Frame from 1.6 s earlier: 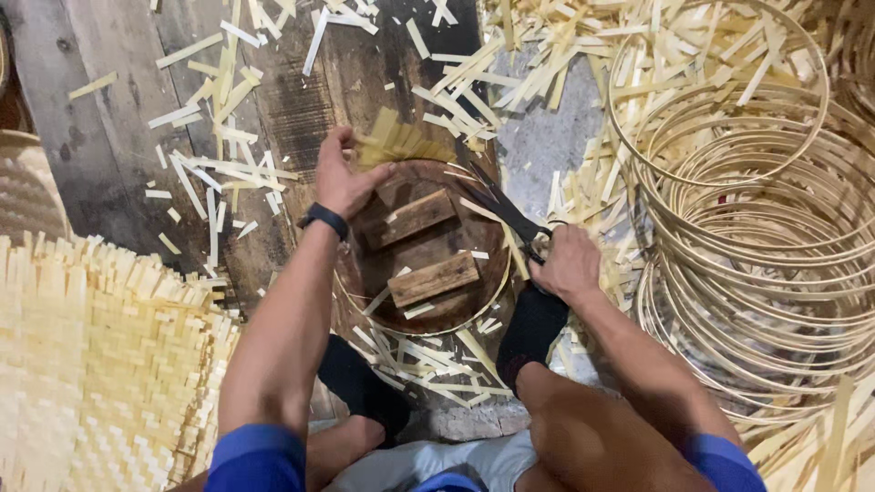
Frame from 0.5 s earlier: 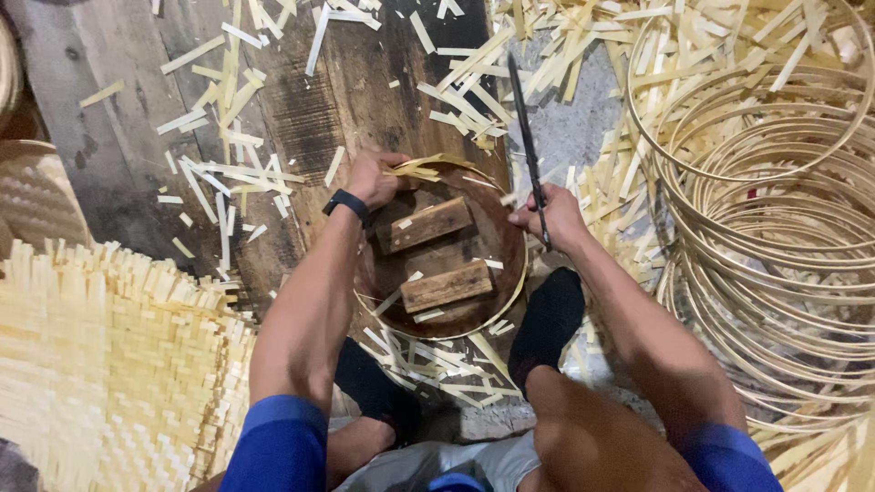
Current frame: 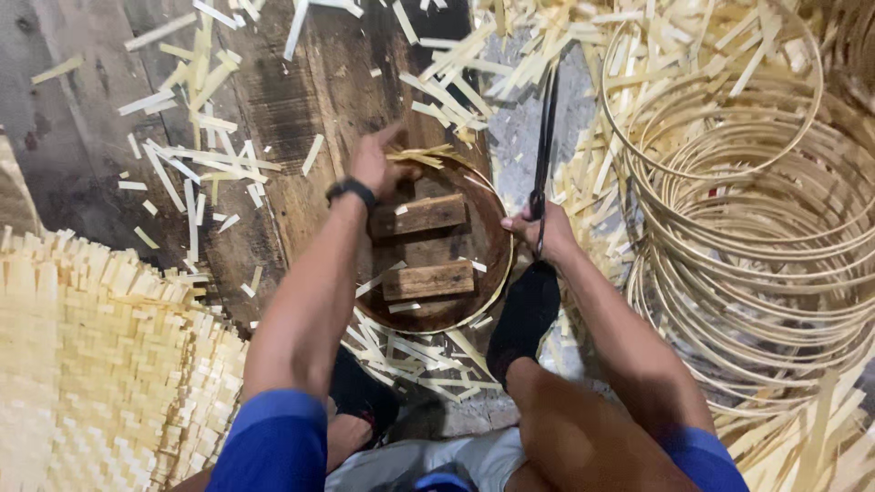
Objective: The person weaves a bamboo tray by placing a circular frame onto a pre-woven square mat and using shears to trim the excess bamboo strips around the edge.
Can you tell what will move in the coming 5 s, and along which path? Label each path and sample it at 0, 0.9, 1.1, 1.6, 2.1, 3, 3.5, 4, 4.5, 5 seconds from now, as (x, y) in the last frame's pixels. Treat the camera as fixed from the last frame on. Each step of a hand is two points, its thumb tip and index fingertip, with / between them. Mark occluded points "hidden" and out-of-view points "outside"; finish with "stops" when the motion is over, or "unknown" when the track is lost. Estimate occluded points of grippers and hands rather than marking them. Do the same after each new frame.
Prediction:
black shears: (543, 171) (522, 198) (500, 183) (511, 188) (497, 184) (559, 164) stops
round wooden mold: (429, 246) (417, 241) (421, 244) (423, 248) (420, 249) (421, 250) (421, 251) (420, 251) (422, 245) (425, 206)
round woven bamboo tray: (429, 246) (417, 239) (420, 242) (423, 246) (419, 247) (419, 249) (419, 250) (421, 250) (423, 243) (427, 203)
left hand: (416, 173)/(398, 134) (458, 202)/(375, 183) (466, 211)/(382, 187) (476, 234)/(407, 186) (476, 257)/(429, 192) (474, 168)/(462, 165) (460, 165)/(444, 158) (336, 220)/(333, 219) (344, 278)/(344, 277) (384, 285)/(382, 286)
right hand: (510, 217)/(528, 219) (538, 222)/(570, 214) (521, 215)/(557, 202) (528, 212)/(558, 193) (510, 196)/(544, 187) (503, 242)/(507, 240) (506, 242)/(512, 239) (498, 265)/(508, 259) (501, 261)/(506, 254) (508, 248)/(510, 240)

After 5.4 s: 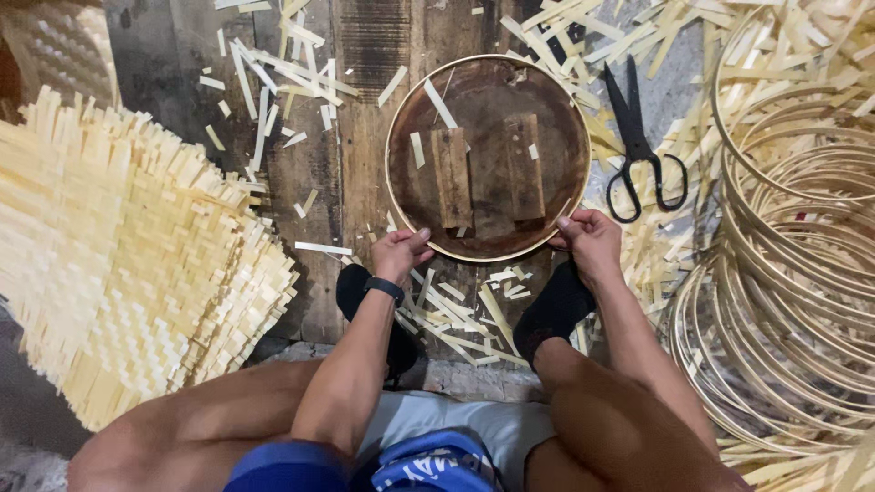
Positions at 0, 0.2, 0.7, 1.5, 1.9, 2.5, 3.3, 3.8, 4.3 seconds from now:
round wooden mold: (488, 157) (484, 161) (505, 172) (741, 213) (586, 212) (447, 163) (434, 151) (434, 151) hidden
round woven bamboo tray: (488, 157) (483, 160) (491, 168) outside outside stops
square woven bamboo mat: (109, 246) (109, 246) (109, 246) (109, 246) (109, 246) (109, 246) (95, 249) outside (473, 126)
left hand: (424, 231)/(418, 233) (403, 197)/(395, 203) (427, 224)/(425, 209) (417, 22)/(422, 24) (499, 161)/(503, 183) (356, 158)/(336, 119) (170, 297)/(177, 301) (7, 286)/outside (468, 275)/(477, 250)
right hand: (563, 218)/(567, 216) (559, 205)/(577, 193) (488, 186)/(515, 154) (708, 254)/(716, 214) (651, 214)/(620, 204) (535, 198)/(531, 193) (559, 236)/(561, 234) (576, 225)/(575, 235) (612, 164)/(609, 157)

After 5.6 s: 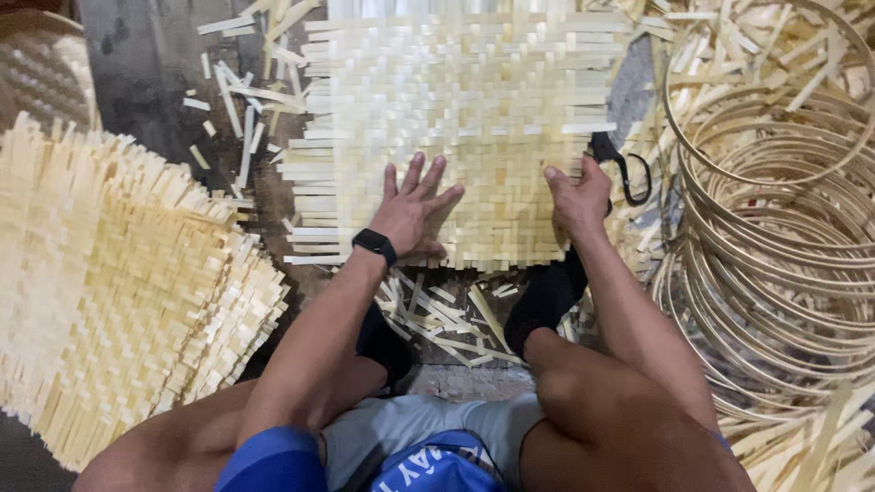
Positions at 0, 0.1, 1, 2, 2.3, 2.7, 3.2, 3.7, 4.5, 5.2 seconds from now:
square woven bamboo mat: (451, 137) (453, 132) (477, 129) (449, 132) (449, 132) (449, 132) (449, 132) (449, 132) (449, 132) (454, 114)
bamboo hoop: (772, 89) (772, 89) outside (504, 157) (485, 110) (457, 126) (455, 152) (456, 152) (453, 151) (461, 143)
left hand: (438, 259)/(462, 186) (437, 259)/(463, 186) (516, 231)/(517, 159) (304, 103)/(320, 144) (296, 129)/(328, 157) (306, 134)/(327, 144) (363, 168)/(351, 153) (365, 166)/(356, 156) (363, 170)/(356, 159) (444, 54)/(448, 47)
right hand: (551, 171)/(558, 159) (553, 168)/(563, 157) outside (741, 94)/(715, 159) (699, 104)/(636, 122) (618, 131)/(599, 125) (559, 156)/(567, 142) (558, 150)/(566, 143) (560, 152)/(566, 147) (418, 244)/(413, 206)

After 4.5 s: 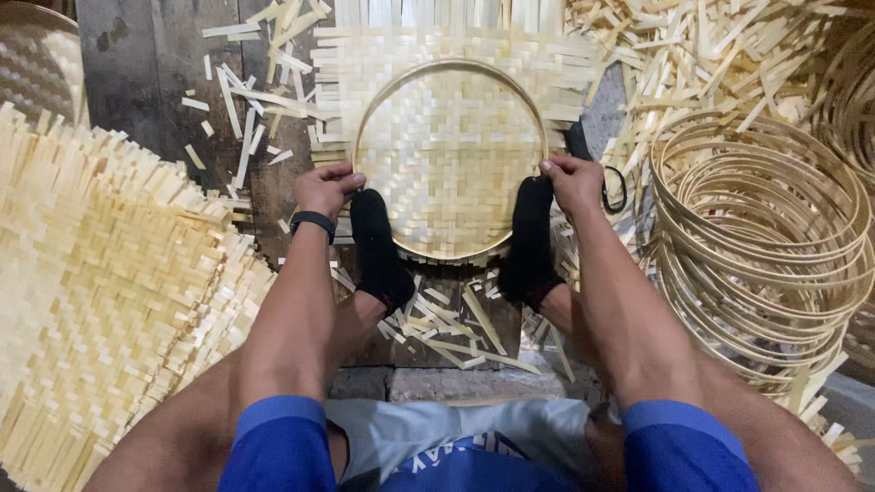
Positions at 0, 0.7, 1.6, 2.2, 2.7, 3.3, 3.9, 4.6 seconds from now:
square woven bamboo mat: (451, 137) (459, 121) (456, 152) (450, 161) (452, 162) (436, 176) (453, 169) (466, 185)
bamboo hoop: (450, 160) (465, 158) (456, 170) (449, 174) (456, 178) (435, 177) (450, 174) hidden
left hand: (361, 178)/(353, 168) (443, 72)/(446, 67) (445, 75)/(433, 98) (419, 55)/(413, 54) (368, 124)/(370, 164) (333, 170)/(326, 171) (356, 141)/(365, 156) (357, 144)/(370, 149)
right hand: (545, 163)/(550, 159) (417, 246)/(413, 210) (514, 90)/(512, 119) (464, 57)/(472, 66) (417, 71)/(429, 92) (656, 190)/(661, 184) (525, 167)/(531, 179) (563, 173)/(547, 170)

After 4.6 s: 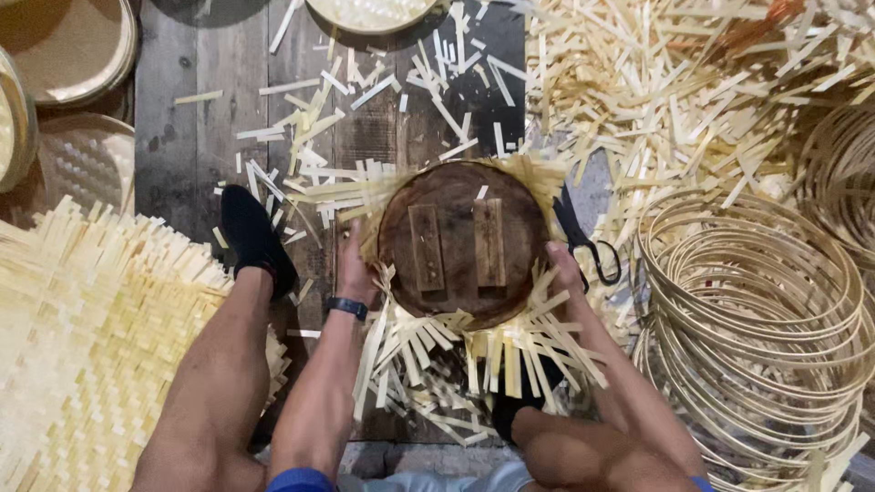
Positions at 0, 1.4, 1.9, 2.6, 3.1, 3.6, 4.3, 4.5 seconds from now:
round wooden mold: (461, 243) (455, 249) (457, 247) (447, 250) (438, 250) stops
square woven bamboo mat: (461, 260) (454, 263) (456, 260) (447, 262) (439, 263) (428, 255) stops
bunch of long bamboo strips: hidden (556, 336) (688, 281) (616, 261) (742, 170) (591, 185) (520, 159) (504, 154)
left hand: (360, 226)/(373, 227) (481, 268)/(461, 226) (485, 269)/(458, 226) (498, 269)/(444, 219) (484, 270)/(439, 220) (435, 300)/(459, 274) stops
right hand: (554, 241)/(541, 237) (559, 339)/(563, 336) (645, 318)/(647, 316) (586, 305)/(587, 314) (841, 357)/(833, 364) (575, 231)/(566, 222) (621, 112)/(609, 99) (526, 182)/(525, 177)

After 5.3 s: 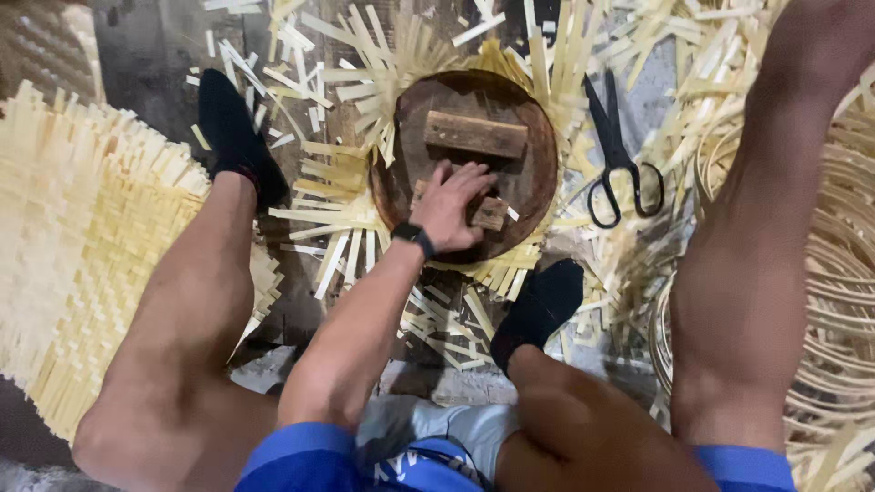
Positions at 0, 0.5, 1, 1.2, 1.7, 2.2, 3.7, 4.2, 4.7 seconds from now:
bunch of long bamboo strips: (508, 102) (469, 134) (499, 129) (501, 131) (497, 126) (765, 256) hidden hidden hidden
single bamboo strip: hidden (343, 268) (317, 206) (306, 178) (123, 91) hidden hidden hidden hidden
stack of bamboo hoops: (807, 273) (807, 273) (807, 273) (807, 273) (807, 273) (807, 273) (807, 273) (807, 273) (870, 293)
left hand: (466, 229)/(484, 188) (346, 242)/(341, 241) (263, 229)/(263, 221) (342, 256)/(337, 252) (242, 195)/(258, 191) (595, 336)/(596, 255) (471, 195)/(453, 166) (488, 206)/(443, 162) (645, 318)/(619, 283)
right hand: outside/(726, 24) (483, 199)/(489, 202) (499, 186)/(494, 197) (498, 185)/(495, 195) (498, 185)/(484, 197) (748, 361)/(735, 353) outside (688, 326)/(746, 299) (674, 380)/(716, 366)

